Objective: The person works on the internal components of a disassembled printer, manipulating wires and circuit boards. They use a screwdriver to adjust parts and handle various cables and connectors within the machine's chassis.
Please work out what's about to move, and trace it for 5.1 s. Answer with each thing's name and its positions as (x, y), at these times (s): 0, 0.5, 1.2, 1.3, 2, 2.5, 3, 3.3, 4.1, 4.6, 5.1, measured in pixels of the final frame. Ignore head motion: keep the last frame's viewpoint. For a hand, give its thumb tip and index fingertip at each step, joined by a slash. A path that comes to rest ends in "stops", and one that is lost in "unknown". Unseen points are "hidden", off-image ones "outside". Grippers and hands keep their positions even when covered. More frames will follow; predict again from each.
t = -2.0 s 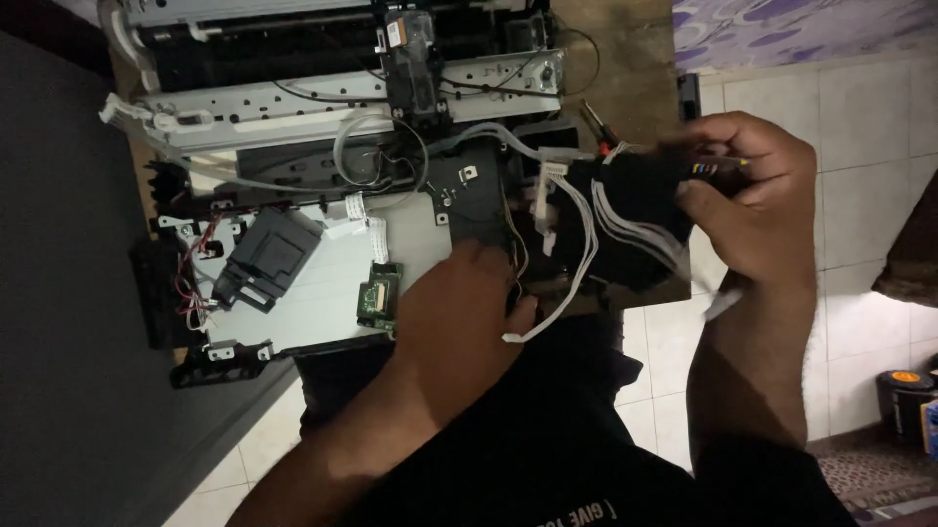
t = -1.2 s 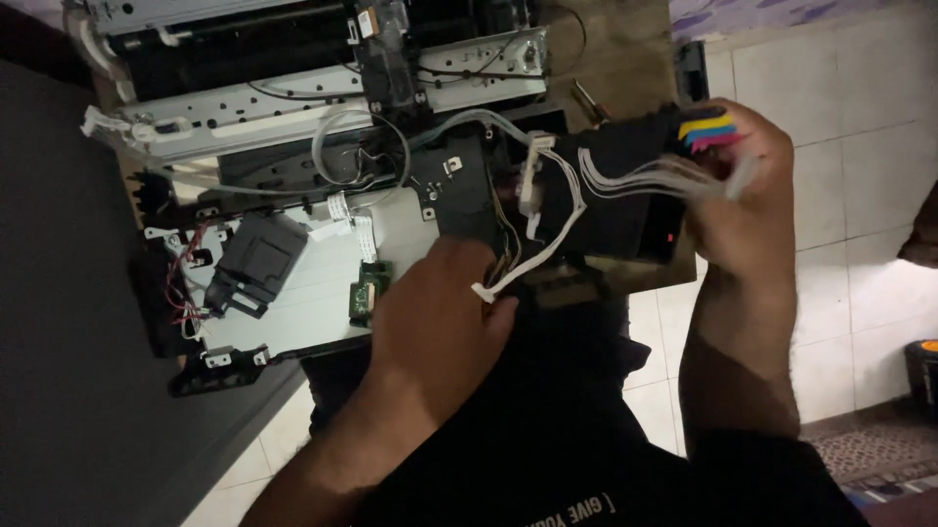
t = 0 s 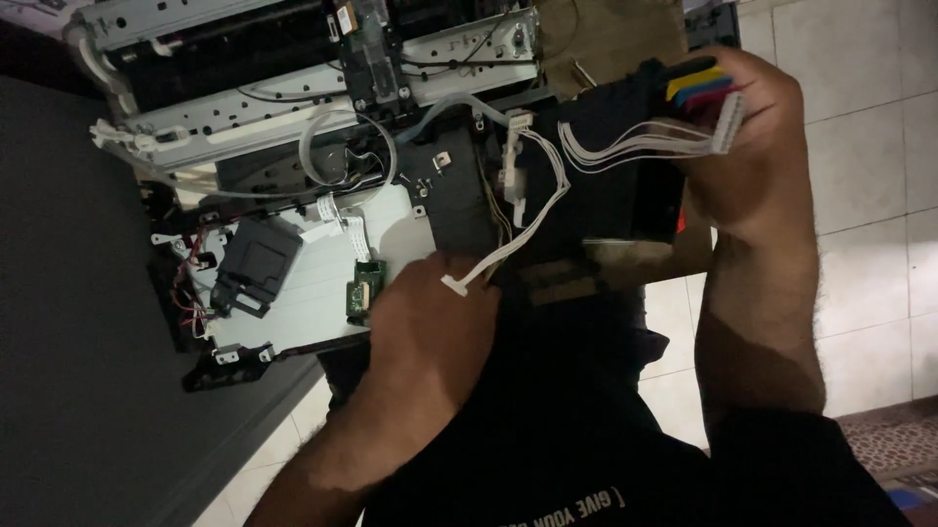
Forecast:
black ink cartridge holder with coloured tabs: (616, 164) (615, 168) (608, 193) (606, 196) (575, 214) (548, 223) (531, 233) (525, 235) (521, 239) (502, 251) (494, 245)
white wire bundle with connectors: (516, 242) (515, 247) (518, 263) (520, 269) (516, 275) (509, 265) (500, 271) (497, 269) (484, 260) (485, 269) (481, 267)
left hand: (468, 290)/(471, 292) (450, 277)/(467, 245) (456, 268)/(464, 272) (497, 258)/(470, 267) (480, 257)/(462, 271) (486, 249)/(464, 263) (471, 243)/(460, 248) (468, 243)/(459, 248) (473, 234)/(450, 245) (476, 245)/(458, 260) (464, 238)/(442, 265)
right hand: (641, 103)/(646, 93) (633, 122)/(652, 85) (643, 155)/(660, 120) (643, 159)/(656, 128) (604, 231)/(632, 181) (595, 253)/(626, 206) (578, 253)/(589, 218) (593, 287)/(592, 228) (595, 283)/(589, 246) (571, 285)/(557, 264) (576, 278)/(558, 261)

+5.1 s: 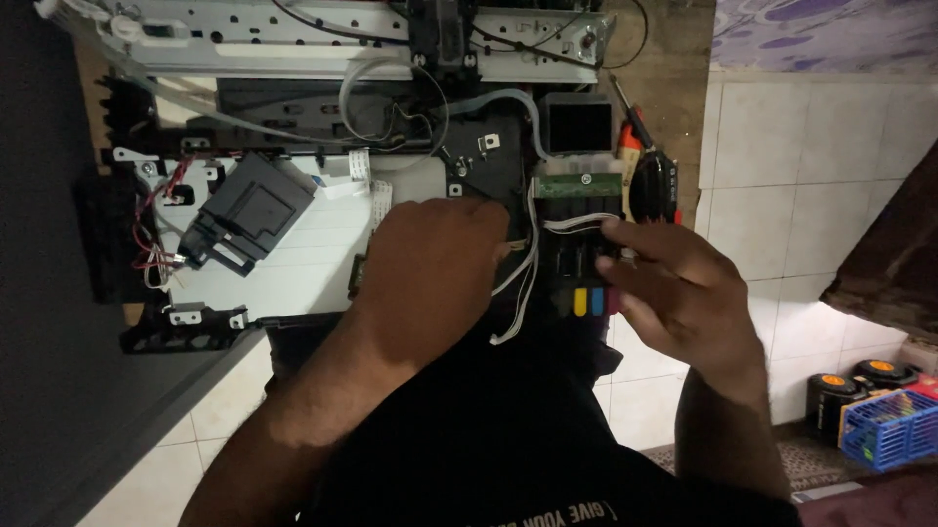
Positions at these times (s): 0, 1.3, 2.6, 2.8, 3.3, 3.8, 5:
black ink cartridge holder with coloured tabs: (579, 244) (605, 252) stops
white wire bundle with connectors: (520, 263) (532, 244) (532, 255) (530, 256) (534, 247) (532, 238) (536, 245)
left hand: (511, 231)/(476, 255) (538, 314)/(522, 292) (512, 268)/(510, 262) (510, 257)/(494, 276) (520, 247)/(509, 254) (526, 242)/(509, 247) (527, 238)/(506, 258)
right hand: (618, 289)/(599, 270) (562, 311)/(584, 237) (544, 281)/(539, 259) (548, 281)/(541, 263) (540, 258)/(545, 248) (544, 248)/(542, 242) (541, 311)/(533, 251)

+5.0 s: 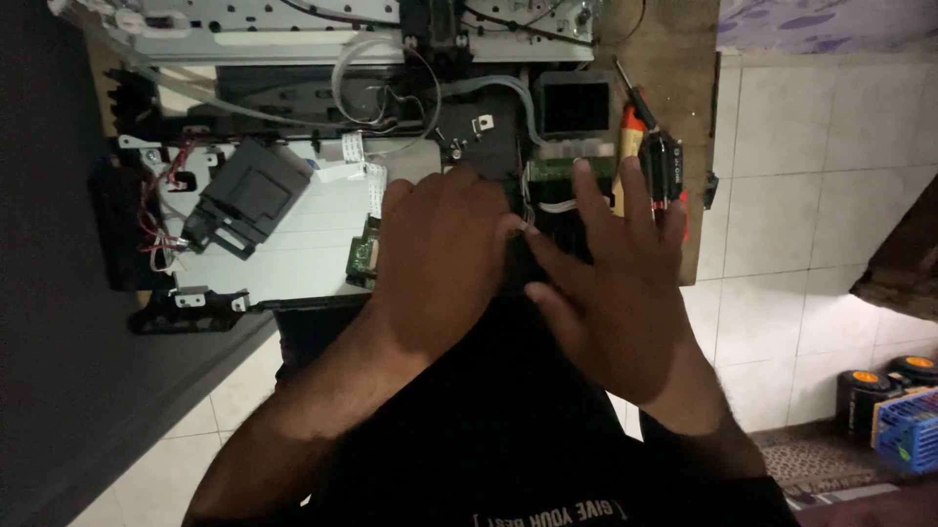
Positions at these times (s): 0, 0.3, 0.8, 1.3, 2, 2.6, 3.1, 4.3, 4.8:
left hand: (515, 215)/(496, 237) (516, 219)/(495, 230) (506, 216)/(496, 223) (510, 214)/(499, 218) (502, 242)/(499, 249) (494, 242)/(512, 225) (500, 307)/(529, 234) (483, 258)/(483, 261) (472, 247)/(480, 257)
right hand: (533, 290)/(523, 228) (519, 281)/(521, 225) (517, 289)/(528, 225) (536, 286)/(526, 223) (537, 306)/(536, 228) (582, 311)/(576, 224) (596, 282)/(591, 184) (572, 197)/(560, 209) (610, 214)/(560, 195)

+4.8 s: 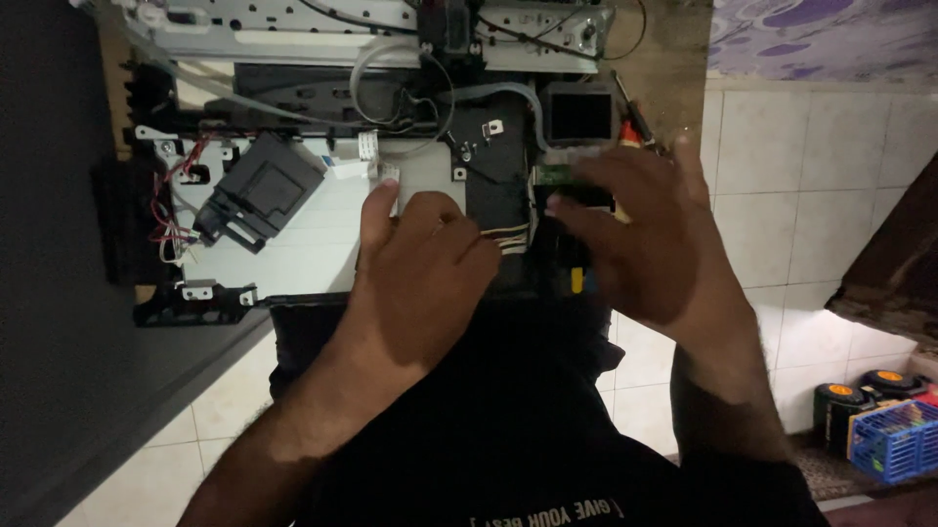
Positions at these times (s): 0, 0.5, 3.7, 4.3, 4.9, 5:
white wire bundle with connectors: (507, 239) (511, 240) (490, 209) stops
left hand: (469, 258)/(476, 268) (479, 269)/(474, 266) (716, 462)/(767, 471) (743, 472)/(721, 444) (673, 418)/(663, 407) (693, 462)/(682, 449)
right hand: (602, 231)/(556, 211) (628, 221)/(621, 199) (696, 323)/(644, 230) (434, 379)/(377, 348) (425, 336)/(364, 336) (440, 320)/(374, 332)

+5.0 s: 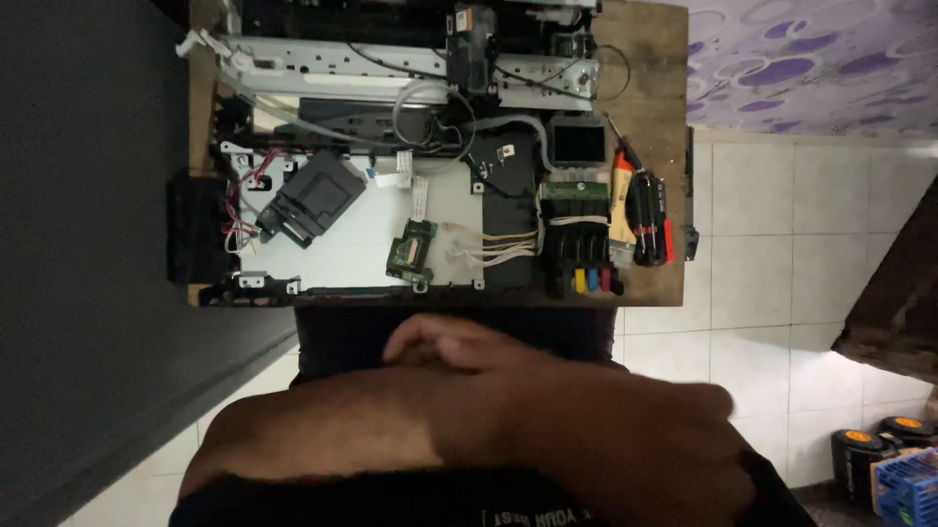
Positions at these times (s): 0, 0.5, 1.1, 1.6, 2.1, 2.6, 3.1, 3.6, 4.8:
translucent ink tubes: (531, 122) (531, 122) (531, 122) (493, 118) (479, 107) (485, 104) (484, 107) (483, 101) (493, 90)
left hand: (679, 474)/(670, 465) (683, 513)/(675, 507) (320, 213)/(310, 208) (298, 200)/(299, 204) (329, 188)/(333, 193) (373, 173)/(378, 181) (442, 154)/(445, 137) (452, 140)/(450, 137) (470, 127)/(463, 138)
right hand: (451, 339)/(391, 352) (443, 341)/(400, 364) (533, 170)/(543, 120) (511, 155)/(520, 166) (494, 150)/(500, 155) (496, 179)/(491, 162) (503, 153)/(515, 170) (497, 164)/(498, 167) (502, 160)/(495, 124)

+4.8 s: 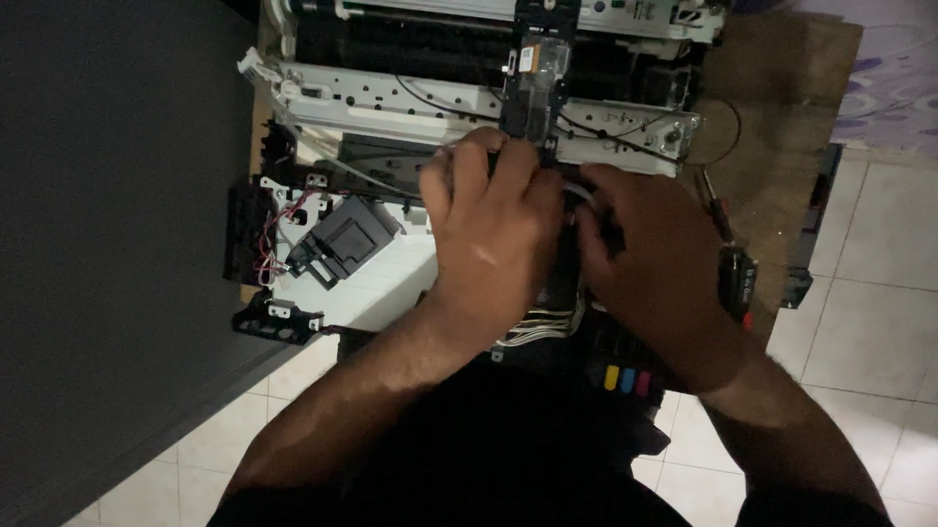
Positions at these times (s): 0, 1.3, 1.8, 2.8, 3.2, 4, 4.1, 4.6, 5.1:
translucent ink tubes: (575, 189) (554, 205) (544, 199) (568, 201) (562, 198) (567, 197) (569, 198) (565, 201) (560, 205)
left hand: (551, 184)/(540, 194) (529, 198)/(535, 193) (503, 233)/(520, 208) (539, 196)/(538, 179) (543, 188)/(533, 178) (540, 199)/(540, 221) (542, 200)/(540, 217) (555, 208)/(543, 208) (553, 207)/(544, 215)
right hand: (585, 209)/(586, 167) (581, 220)/(578, 234) (566, 220)/(571, 235) (579, 236)/(588, 265) (579, 240)/(574, 233) (593, 199)/(587, 196) (599, 198)/(595, 203) (591, 206)/(595, 220) (588, 204)/(587, 225)

